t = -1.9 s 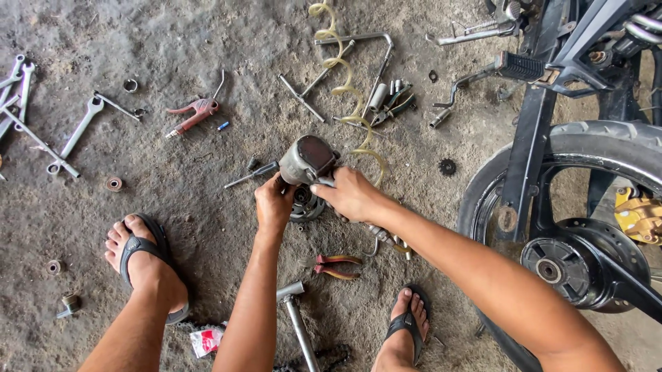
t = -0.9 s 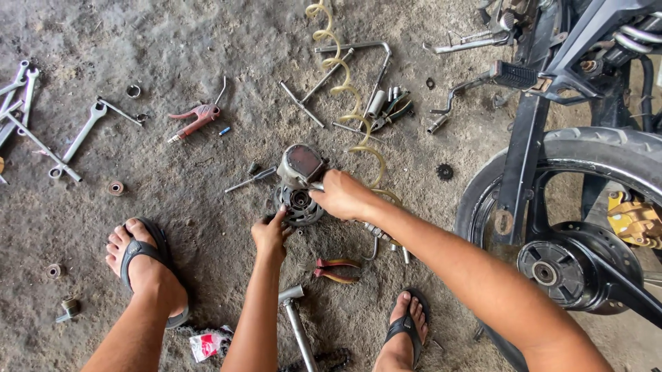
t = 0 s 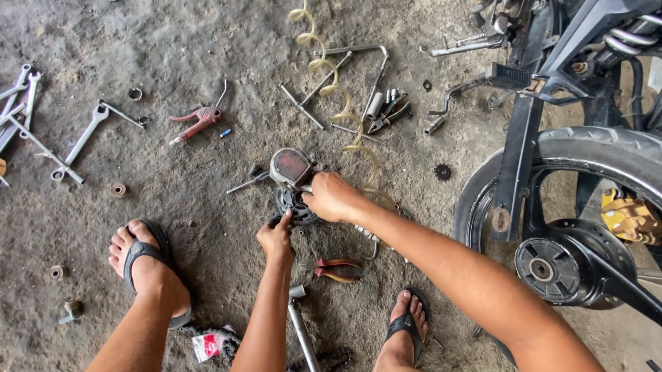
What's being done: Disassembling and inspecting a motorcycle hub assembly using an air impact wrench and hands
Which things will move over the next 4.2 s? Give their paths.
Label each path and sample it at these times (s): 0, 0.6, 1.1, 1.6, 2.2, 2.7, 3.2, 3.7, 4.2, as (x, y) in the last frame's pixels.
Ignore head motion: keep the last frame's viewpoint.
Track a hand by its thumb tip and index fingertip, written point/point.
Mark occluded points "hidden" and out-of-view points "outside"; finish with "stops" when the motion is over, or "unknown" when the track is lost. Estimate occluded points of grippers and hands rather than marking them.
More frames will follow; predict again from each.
air impact wrench: (295, 170) (301, 172) (304, 171) (363, 158) (400, 194) stops
large toothed sprocket: (298, 212) (303, 213) (313, 197) stops
curved metal lock plate: hidden hidden hidden hidden hidden hidden (294, 187) (275, 184) (263, 206)
left hand: (289, 211)/(284, 216) (295, 213)/(290, 216) (288, 208)/(266, 199) (306, 172)/(308, 157) (297, 195)/(287, 195) (293, 194)/(286, 192) (299, 195)/(288, 189) (284, 187)/(283, 181) (320, 215)/(309, 205)
right hand: (307, 198)/(319, 205) (313, 203)/(327, 210) (315, 200)/(328, 204) (352, 177)/(354, 180) (387, 210)/(394, 220) (365, 231)/(370, 228) (341, 217)/(344, 223) (337, 214)/(340, 217) (334, 201)/(338, 201)

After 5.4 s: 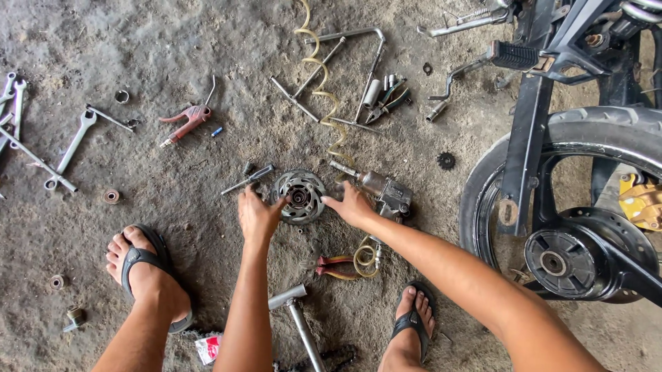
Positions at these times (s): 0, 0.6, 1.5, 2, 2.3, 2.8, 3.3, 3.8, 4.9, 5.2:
silver sprocket carrier hub: (299, 196) (300, 200) (296, 203) (296, 209) (279, 199) (272, 201) (298, 208) (300, 206) (293, 202) (290, 205)
large toothed sprocket: (300, 198) (301, 202) (302, 186) (303, 206) (292, 200) (284, 201) (306, 208) (307, 201) (308, 194) (310, 192)
T-shaped metal hammer: (301, 324) (301, 324) (301, 324) (304, 330) (308, 330) (361, 317) (357, 203) (357, 211) (359, 249) (357, 253)
left hand: (287, 197)/(258, 186) (295, 206)/(279, 203) (285, 193)/(291, 191) (312, 233)/(295, 180) (291, 213)/(259, 185) (287, 215)/(254, 187) (315, 226)/(274, 185) (316, 226)/(278, 184) (316, 193)/(273, 192) (294, 188)/(281, 194)
right hand: (320, 198)/(337, 191) (308, 202)/(324, 194) (348, 197)/(355, 216) (310, 317)/(304, 316) (313, 295)/(307, 300) (345, 291)/(342, 277) (349, 215)/(354, 216) (362, 230)/(371, 230) (375, 257)/(374, 241) (372, 247)/(370, 242)

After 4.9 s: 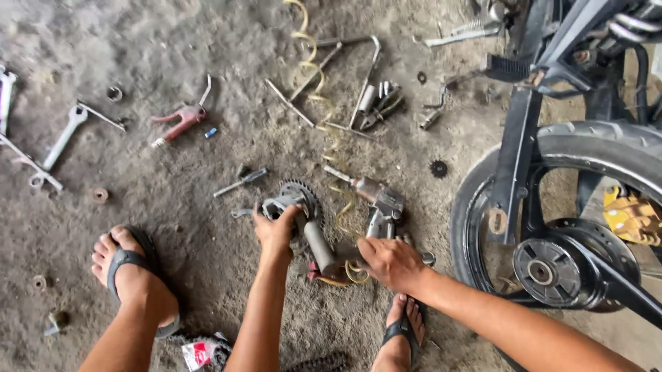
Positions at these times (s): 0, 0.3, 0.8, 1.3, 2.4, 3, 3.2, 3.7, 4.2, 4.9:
silver sprocket carrier hub: (284, 210) (281, 212) (285, 218) (289, 221) (304, 220) (265, 215) (246, 219) (231, 216) (309, 219) (342, 237)
large toothed sprocket: (299, 200) (299, 199) (295, 199) (302, 203) (318, 210) (357, 180) (359, 219) (258, 148) stops
T-shaped metal hammer: (350, 254) (350, 257) (357, 278) (296, 335) stops
left hand: (307, 200)/(265, 200) (286, 196)/(272, 202) (272, 203)/(282, 208) (271, 216)/(289, 199) (287, 234)/(302, 202) (245, 225)/(255, 195) (228, 229)/(236, 201) (218, 226)/(222, 199) (318, 259)/(290, 179) (350, 282)/(327, 199)
right hand: (366, 262)/(365, 247) (363, 253)/(361, 248) (366, 280)/(365, 270) (335, 248)/(337, 255) (356, 190)/(350, 208) (396, 164)/(383, 177) (371, 196)/(375, 203) (312, 172)/(312, 181) (344, 237)/(342, 186) (369, 271)/(366, 205)

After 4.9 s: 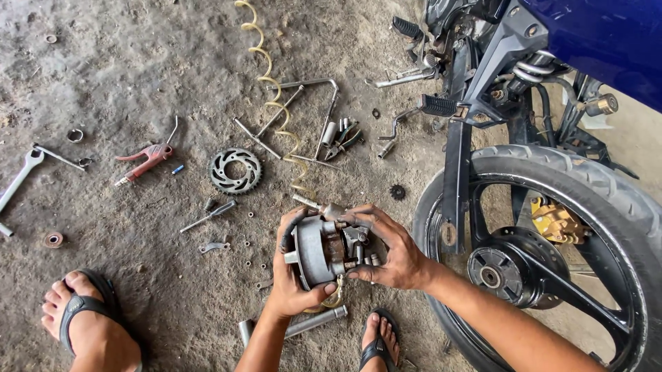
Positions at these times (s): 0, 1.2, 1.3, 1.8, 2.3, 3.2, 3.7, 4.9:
silver sprocket carrier hub: (322, 249) (315, 243) (315, 244) (328, 242) (315, 253) (287, 245) stops
small steel nut: hidden (361, 240) (361, 241) hidden hidden (315, 228) (379, 272) (398, 285)
left hand: (331, 289)/(308, 214) (319, 267)/(291, 205) (316, 265)/(304, 215) (315, 245)/(327, 225) (280, 250)/(284, 252) (319, 236)/(311, 227) (386, 283)/(374, 270) (399, 301)/(391, 278)
right hand: (348, 278)/(343, 219) (361, 262)/(350, 213) (363, 260)/(352, 212) (355, 242)/(349, 219) (317, 250)/(327, 238) (327, 228)/(323, 223) (390, 277)/(384, 264) (415, 302)/(415, 294)

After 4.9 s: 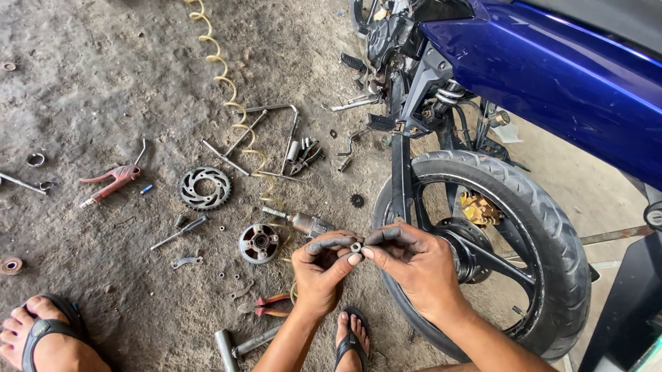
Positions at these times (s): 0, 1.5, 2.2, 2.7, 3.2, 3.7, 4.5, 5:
small steel nut: (356, 247) (339, 240) (342, 245) (354, 226) (353, 226) (335, 238) (334, 243) hidden
left hand: (358, 261)/(350, 243) (342, 244)/(332, 236) (345, 248)/(334, 227) (246, 255)/(244, 249) (258, 257)/(251, 254) (333, 245)/(325, 237) (336, 248)/(329, 241) (302, 219)/(308, 227)
right hand: (369, 256)/(369, 249) (354, 245)/(344, 235) (353, 249)/(347, 243) (355, 229)/(352, 222) (356, 224)/(346, 223) (342, 242)/(334, 247) (340, 247)/(336, 242) (341, 252)/(334, 234)

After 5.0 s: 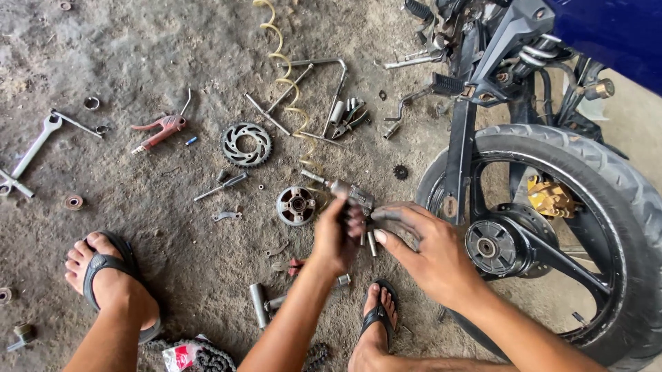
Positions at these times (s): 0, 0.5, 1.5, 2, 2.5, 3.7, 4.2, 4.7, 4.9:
left hand: (342, 193)/(349, 202) (259, 190)/(260, 188) (373, 223)/(362, 207) (313, 181)/(314, 183) (275, 192)/(277, 185) (258, 188)/(256, 173) (271, 181)/(268, 175) (316, 229)/(294, 180) (309, 220)/(286, 192)
right hand: (383, 238)/(377, 216) (405, 244)/(396, 227) (399, 225)/(380, 213) (442, 179)/(438, 151) (374, 296)/(356, 259) (374, 268)/(376, 238) (377, 267)/(378, 240) (371, 255)/(379, 244) (372, 258)/(380, 235)

